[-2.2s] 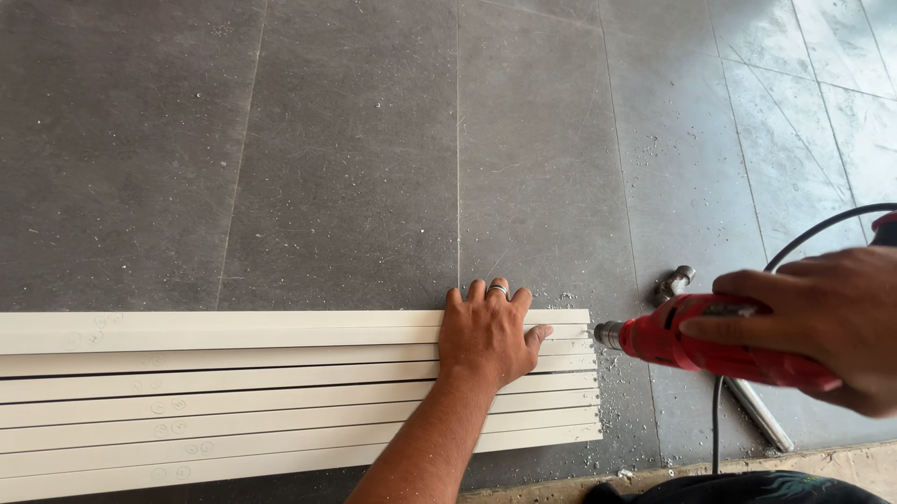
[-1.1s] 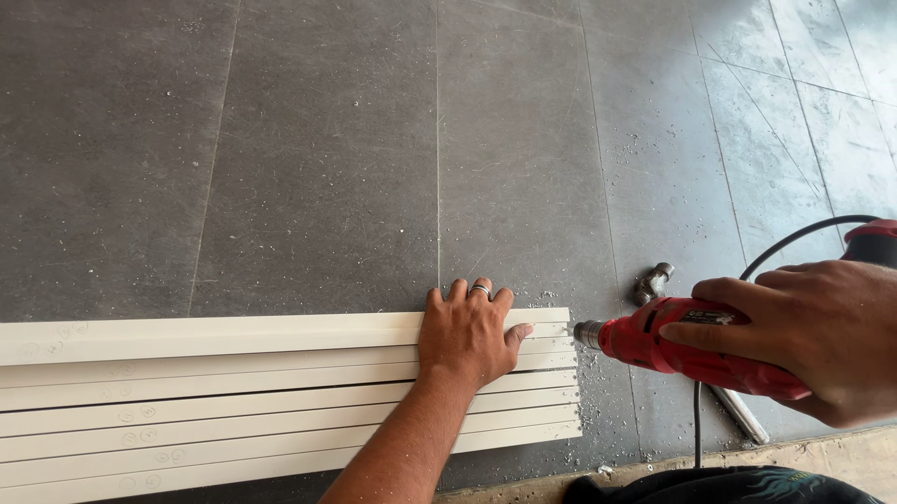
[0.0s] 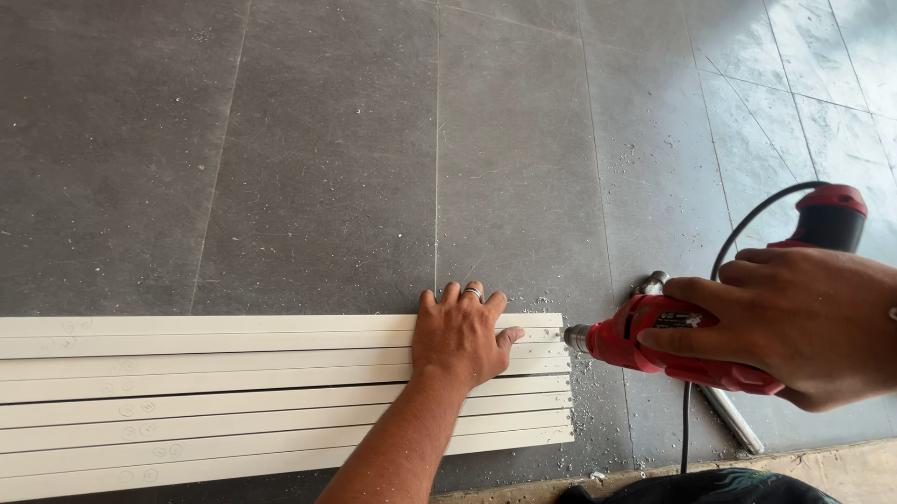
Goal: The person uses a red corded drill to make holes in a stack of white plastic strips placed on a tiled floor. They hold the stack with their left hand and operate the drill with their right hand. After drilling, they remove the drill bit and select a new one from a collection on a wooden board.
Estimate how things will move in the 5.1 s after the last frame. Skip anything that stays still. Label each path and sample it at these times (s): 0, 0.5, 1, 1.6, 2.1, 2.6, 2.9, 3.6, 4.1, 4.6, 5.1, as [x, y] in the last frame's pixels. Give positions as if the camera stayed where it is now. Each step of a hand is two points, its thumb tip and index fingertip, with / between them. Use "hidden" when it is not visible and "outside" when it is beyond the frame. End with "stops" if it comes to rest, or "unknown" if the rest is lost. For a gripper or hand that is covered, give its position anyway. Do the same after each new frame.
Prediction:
red corded drill: [673, 343] [648, 338] [702, 310] [665, 321] [668, 322] [667, 314] [664, 312] [659, 311] [569, 303] [596, 290] [633, 287]
left hand: [517, 333]/[491, 311] [517, 333]/[487, 311] [507, 328]/[467, 316] [508, 324]/[464, 319] [510, 326]/[466, 321] [510, 326]/[467, 320] [511, 325]/[468, 319] [510, 323]/[466, 316] [488, 318]/[440, 304] [491, 318]/[449, 305] [495, 319]/[454, 306]
right hand: [777, 374]/[650, 339] [713, 369]/[623, 326] [744, 363]/[687, 270] [691, 366]/[664, 290] [697, 364]/[665, 289] [692, 357]/[657, 284] [694, 354]/[663, 285] [688, 347]/[641, 287] [600, 299]/[571, 273] [658, 301]/[594, 266] [687, 319]/[633, 256]

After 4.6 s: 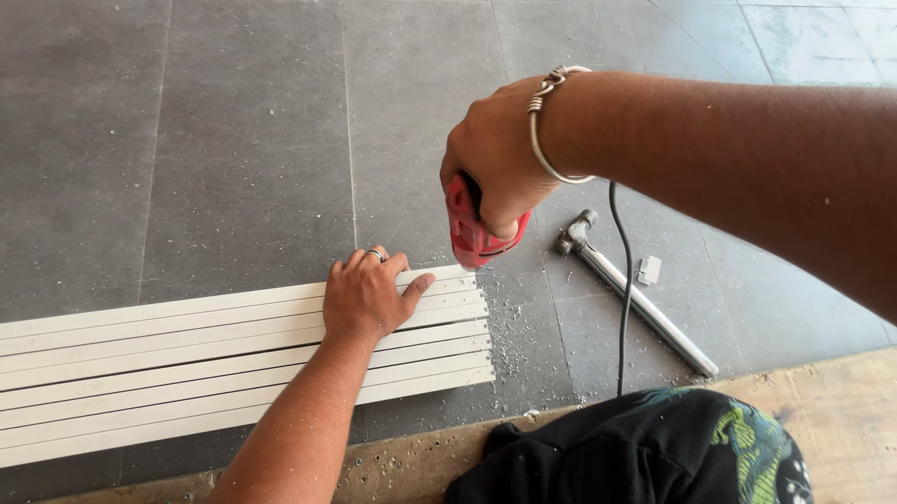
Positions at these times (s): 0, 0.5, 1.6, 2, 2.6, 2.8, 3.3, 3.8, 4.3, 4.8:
red corded drill: [474, 224] [525, 219] [523, 211] [527, 206] [528, 211] [525, 213] [510, 214] [477, 230] [560, 239] [583, 243]
stack of white plastic strips: [245, 358] [236, 359] [242, 358] [242, 357] [244, 357] [243, 359] [243, 358] [246, 357] [234, 374] [245, 381]
left hand: [434, 281]/[399, 276] [438, 280]/[404, 276] [438, 280]/[404, 274] [438, 280]/[404, 277] [438, 281]/[404, 276] [438, 281]/[404, 276] [437, 280]/[402, 274] [435, 280]/[401, 272] [455, 279]/[430, 287] [466, 281]/[441, 288]
right hand: [523, 222]/[477, 203] [571, 238]/[528, 190] [549, 235]/[533, 193] [555, 230]/[531, 186] [555, 236]/[534, 193] [552, 239]/[530, 196] [537, 244]/[504, 203] [527, 229]/[506, 218] [603, 258]/[540, 228] [633, 274]/[560, 224]

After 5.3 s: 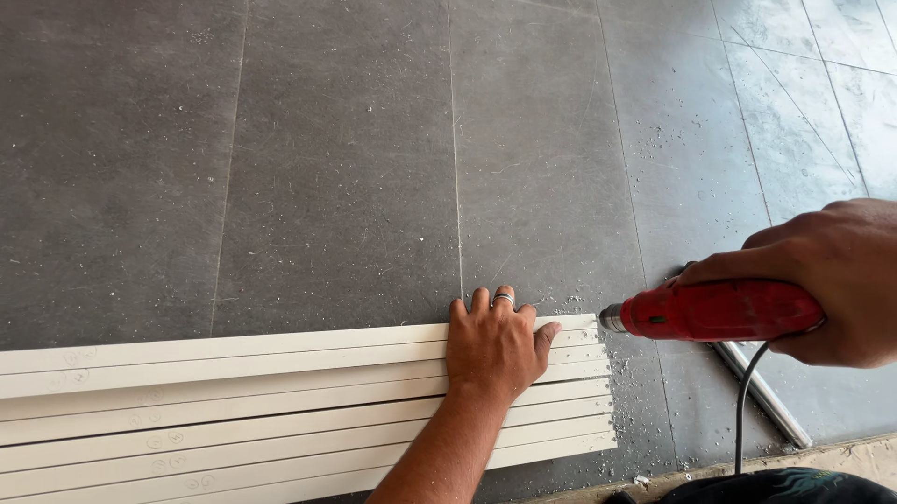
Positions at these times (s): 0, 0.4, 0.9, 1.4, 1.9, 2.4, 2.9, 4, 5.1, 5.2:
red corded drill: [715, 311] [722, 304] [726, 314] [737, 327] [734, 319] [737, 322] [732, 320] [724, 311] [680, 318] [701, 302]
left hand: [557, 325]/[518, 324] [556, 324]/[520, 322] [555, 322]/[517, 321] [555, 324]/[519, 324] [555, 323]/[523, 319] [554, 323]/[522, 320] [553, 323]/[522, 318] [553, 323]/[524, 318] [541, 319]/[512, 311] [539, 317]/[511, 307]
right hand: [784, 348]/[687, 285] [782, 345]/[672, 281] [787, 349]/[680, 291] [795, 363]/[689, 293] [791, 352]/[687, 289] [794, 355]/[695, 290] [802, 354]/[697, 290] [793, 357]/[683, 283] [753, 340]/[657, 300] [766, 333]/[670, 285]

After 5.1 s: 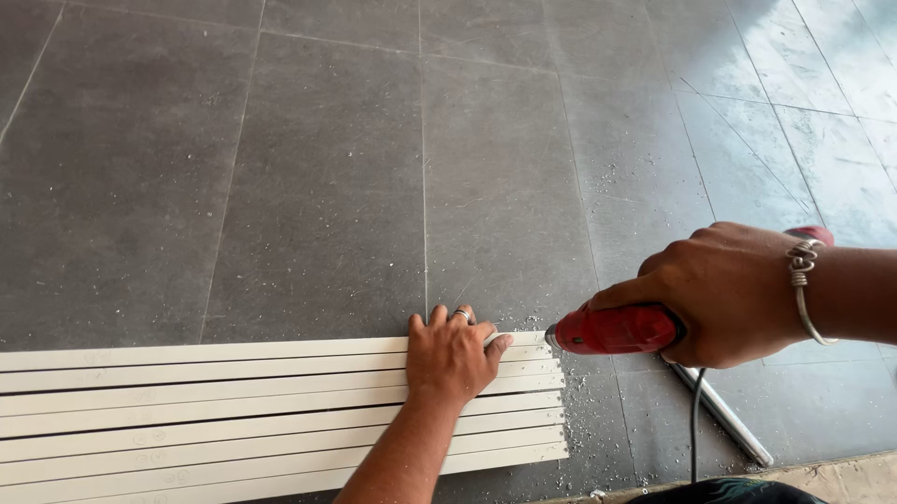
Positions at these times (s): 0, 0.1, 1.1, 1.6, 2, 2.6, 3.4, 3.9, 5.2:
red corded drill: [619, 329] [633, 312] [783, 441] outside outside outside outside outside outside
stack of white plastic strips: [280, 417] [284, 415] [375, 434] [445, 448] stops
short drill bit: hidden hidden [736, 328] [706, 383] [786, 467] [806, 492] outside outside [730, 490]
left hand: [508, 338]/[484, 332] [506, 336]/[483, 329] [574, 371]/[525, 319] [737, 462]/[711, 465] outside outside outside outside outside
right hand: [681, 346]/[600, 314] [688, 338]/[607, 299] [762, 471]/[791, 412] outside outside outside outside outside outside

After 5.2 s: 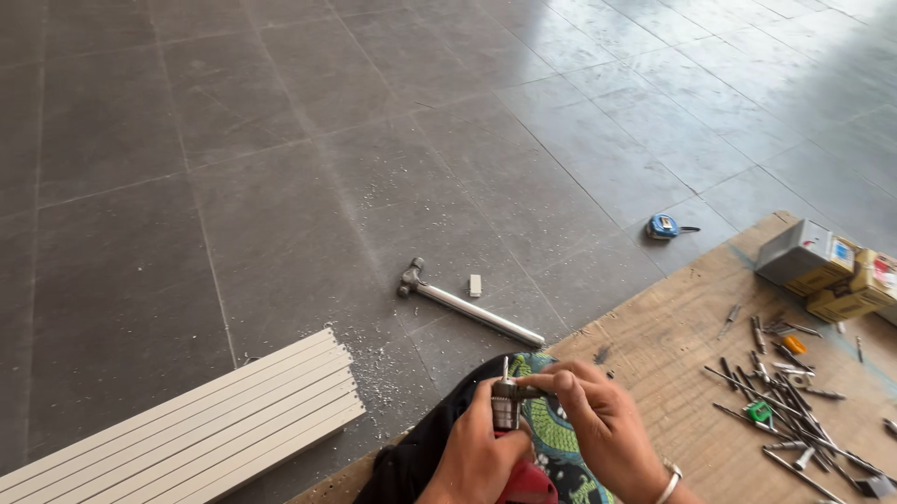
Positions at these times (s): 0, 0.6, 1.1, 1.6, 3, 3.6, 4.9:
red corded drill: [526, 483] [535, 488] [530, 489] [542, 491] outside outside [549, 485]
large T-shaped chuck key: [538, 391] [536, 408] [550, 409] [551, 416] [552, 422] [533, 435] [736, 461]
short drill bit: [506, 367] [513, 381] [512, 382] [527, 388] [510, 396] [501, 405] hidden
left hand: [522, 430]/[513, 393] [534, 442]/[505, 387] [517, 430]/[502, 389] [540, 446]/[512, 387] [536, 451]/[497, 416] [505, 457]/[496, 425] [560, 460]/[565, 453]
right hand: [545, 382]/[525, 384] [540, 393]/[540, 412] [548, 391]/[551, 412] [537, 354]/[555, 406] [545, 408]/[539, 419] [555, 442]/[545, 444] [711, 449]/[740, 443]

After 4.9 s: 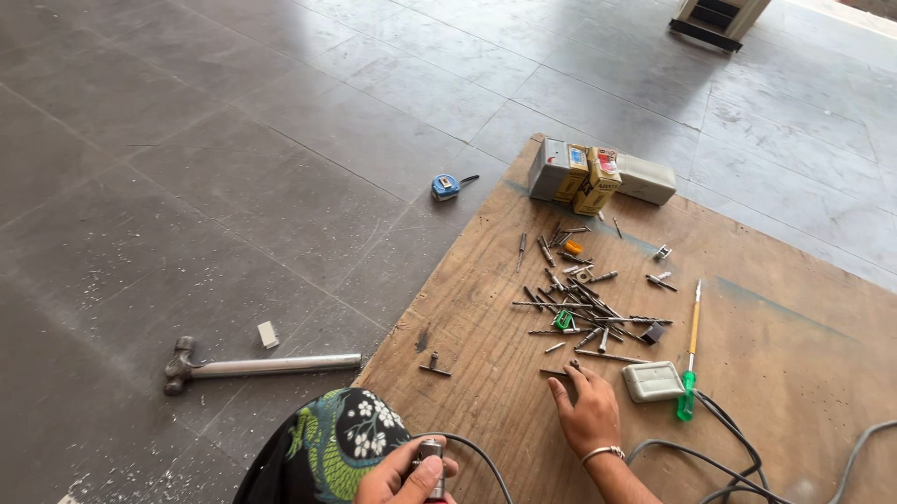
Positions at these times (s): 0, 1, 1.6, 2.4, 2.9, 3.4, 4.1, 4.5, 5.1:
red corded drill: [435, 483] hidden [434, 451] [409, 489] [409, 496] outside outside stops
long double-ended screwdriver bit: [610, 357] [622, 357] [582, 332] [386, 437] [370, 444] [368, 447] stops
right hand: [547, 367]/[565, 349] [581, 367]/[592, 352] [576, 319]/[575, 321] [442, 404]/[432, 389] [427, 415]/[420, 405] stops

